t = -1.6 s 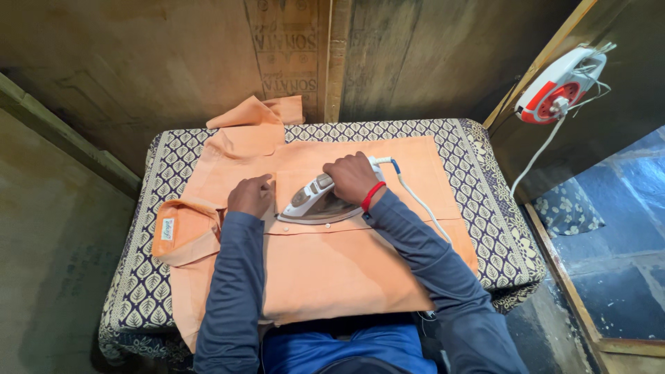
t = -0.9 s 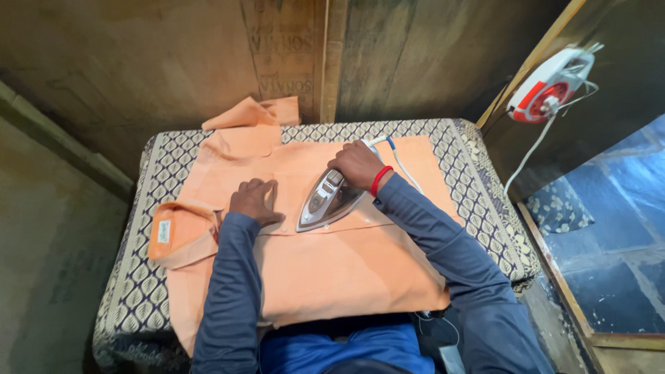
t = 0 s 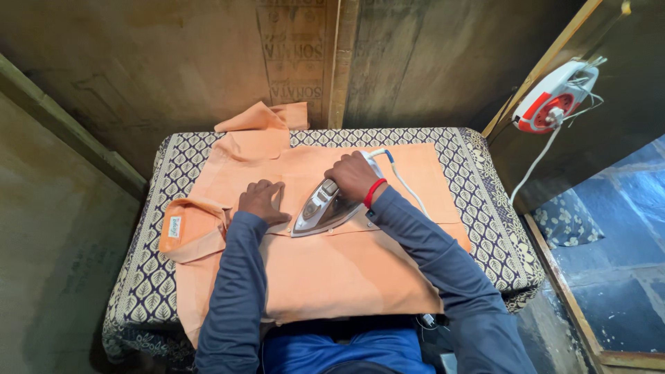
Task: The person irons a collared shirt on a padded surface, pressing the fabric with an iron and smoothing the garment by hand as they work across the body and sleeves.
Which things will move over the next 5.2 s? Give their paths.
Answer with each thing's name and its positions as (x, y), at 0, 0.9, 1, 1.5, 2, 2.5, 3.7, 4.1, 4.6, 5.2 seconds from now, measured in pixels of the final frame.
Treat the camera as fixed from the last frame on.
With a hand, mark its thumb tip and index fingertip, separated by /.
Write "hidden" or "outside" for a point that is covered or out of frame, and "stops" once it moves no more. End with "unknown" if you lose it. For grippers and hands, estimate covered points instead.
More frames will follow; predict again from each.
white and brown steam iron: (328, 205) (300, 204) (295, 204) (299, 201) (301, 200) (299, 199) (258, 201) (255, 202) (259, 203) (266, 201)
left hand: (288, 219)/(281, 184) (236, 236)/(239, 229) (233, 233)/(237, 233) (234, 234)/(232, 233) (231, 235)/(230, 234) (231, 231)/(229, 230) (210, 229)/(214, 218) (207, 233)/(212, 211) (208, 236)/(213, 212) (214, 238)/(212, 211)
right hand: (342, 183)/(335, 180) (309, 181)/(303, 181) (302, 180)/(296, 181) (306, 184)/(303, 180) (309, 182)/(307, 179) (308, 183)/(305, 179) (267, 180)/(263, 178) (263, 182)/(260, 179) (267, 185)/(266, 180) (276, 191)/(252, 174)

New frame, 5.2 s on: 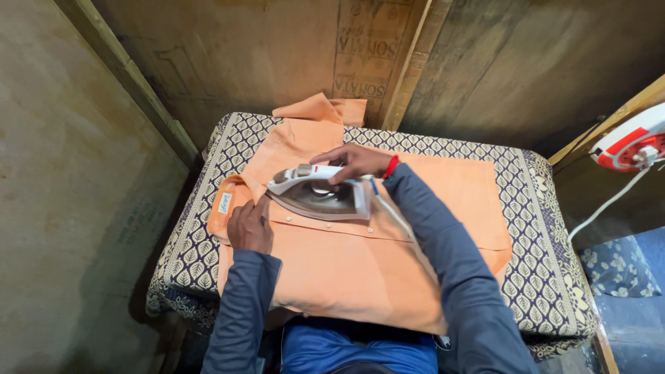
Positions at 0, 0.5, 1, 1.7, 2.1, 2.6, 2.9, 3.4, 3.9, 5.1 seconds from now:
white and brown steam iron: (320, 193) (304, 186) (303, 184) (300, 181) (303, 186) (297, 185) (294, 175) stops
left hand: (264, 220)/(268, 194) (264, 217)/(262, 198) (264, 214)/(264, 198) (263, 214)/(265, 199) (263, 213)/(265, 199) (263, 214)/(264, 200) (271, 211)/(273, 197) outside/(442, 373) outside (228, 178)/(228, 177)
right hand: (332, 186)/(311, 165) (311, 176)/(294, 159) (309, 171)/(292, 158) (301, 167)/(286, 151) (307, 170)/(291, 156) (299, 171)/(286, 154) (292, 161)/(284, 144) stops

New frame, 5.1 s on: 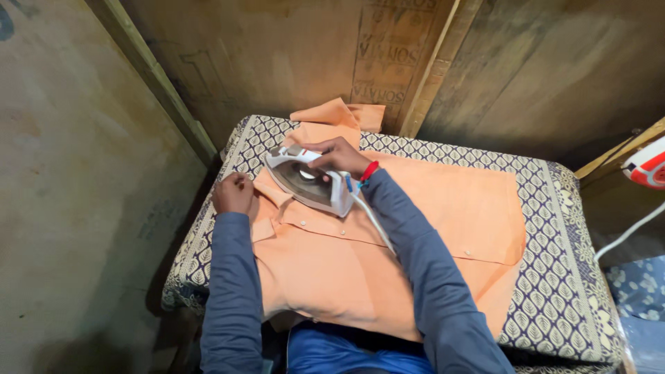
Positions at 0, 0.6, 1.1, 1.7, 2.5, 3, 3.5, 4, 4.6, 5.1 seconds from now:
white and brown steam iron: (310, 182) (311, 188) (308, 187) (320, 182) (317, 168) (320, 169) (309, 180) (319, 191) (332, 196) (327, 178)
left hand: (246, 182)/(245, 181) (242, 183)/(237, 172) (243, 184)/(235, 170) (242, 184)/(243, 173) (244, 181)/(249, 174) (240, 183)/(247, 175) (241, 181)/(247, 175) (242, 183)/(247, 177) (262, 197)/(266, 193) (257, 195)/(261, 193)
right hand: (314, 167)/(302, 149) (317, 172)/(300, 158) (309, 173)/(295, 158) (318, 167)/(312, 149) (315, 150)/(310, 135) (318, 151)/(313, 134) (315, 164)/(300, 149) (324, 176)/(308, 161) (339, 186)/(323, 177) (341, 171)/(325, 162)

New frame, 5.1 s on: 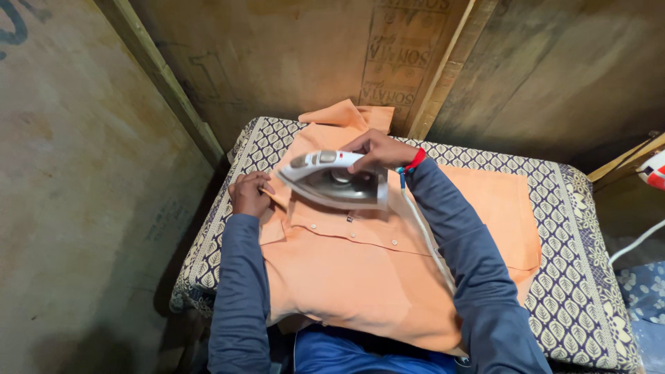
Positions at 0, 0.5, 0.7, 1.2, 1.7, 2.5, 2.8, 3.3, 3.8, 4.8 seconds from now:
white and brown steam iron: (338, 181) (374, 202) (361, 203) (348, 204) (351, 195) (343, 172) (376, 180) (390, 193) (411, 210) (410, 206)
left hand: (266, 198)/(271, 196) (262, 192)/(267, 194) (262, 191)/(268, 194) (264, 189)/(268, 192) (265, 186)/(268, 190) (264, 188)/(270, 186) (265, 189)/(269, 190) (299, 188)/(300, 183) (356, 209)/(347, 182) (357, 191)/(348, 167)
right hand: (353, 174)/(336, 165) (390, 194)/(371, 182) (376, 194)/(357, 183) (365, 193)/(343, 185) (360, 188)/(341, 172) (342, 159)/(333, 141) (379, 164)/(369, 147) (399, 189)/(389, 160) (423, 204)/(412, 177) (414, 193)/(411, 170)

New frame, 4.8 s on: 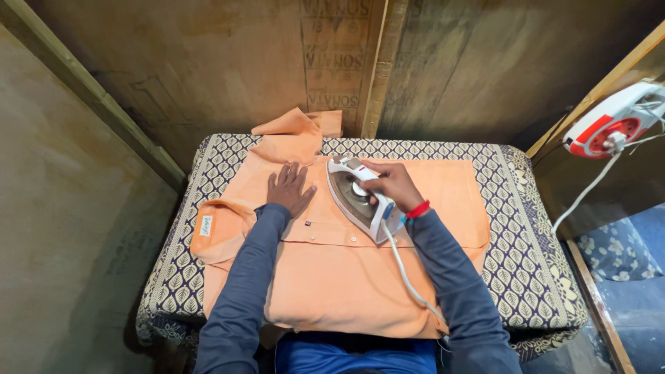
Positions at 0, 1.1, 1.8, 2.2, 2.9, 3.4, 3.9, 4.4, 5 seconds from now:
white and brown steam iron: (361, 197) (368, 199) (385, 200) (402, 208) (437, 213) (466, 215) (482, 218) (484, 216) (485, 213)
left hand: (314, 189)/(303, 167) (327, 193)/(313, 168) (324, 196)/(318, 177) (330, 200)/(323, 174) (383, 193)/(375, 170) (385, 194)/(375, 169) (384, 195)/(375, 170) (411, 225)/(408, 197) (442, 203)/(440, 180)
right hand: (362, 185)/(359, 162) (373, 183)/(365, 163) (390, 183)/(386, 164) (409, 193)/(405, 175) (447, 196)/(448, 177) (482, 201)/(482, 182) (498, 204)/(498, 184) (498, 202)/(499, 181) (496, 213)/(499, 183)

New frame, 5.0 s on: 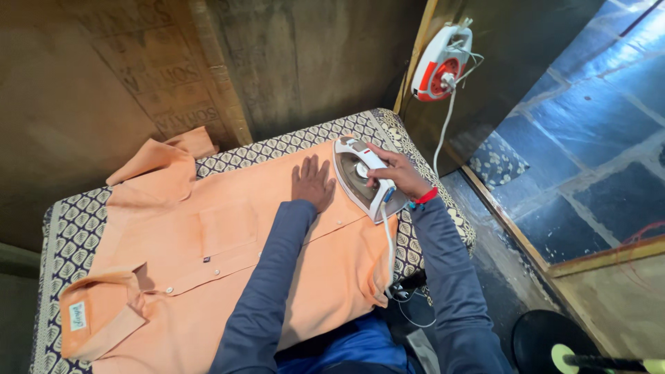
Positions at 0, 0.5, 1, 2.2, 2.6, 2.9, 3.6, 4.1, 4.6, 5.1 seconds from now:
left hand: (333, 181)/(325, 161) (335, 180)/(317, 159) (335, 180)/(318, 159) (335, 178)/(318, 158) (335, 179)/(318, 158) (334, 179)/(317, 158) (327, 175)/(304, 156) stops

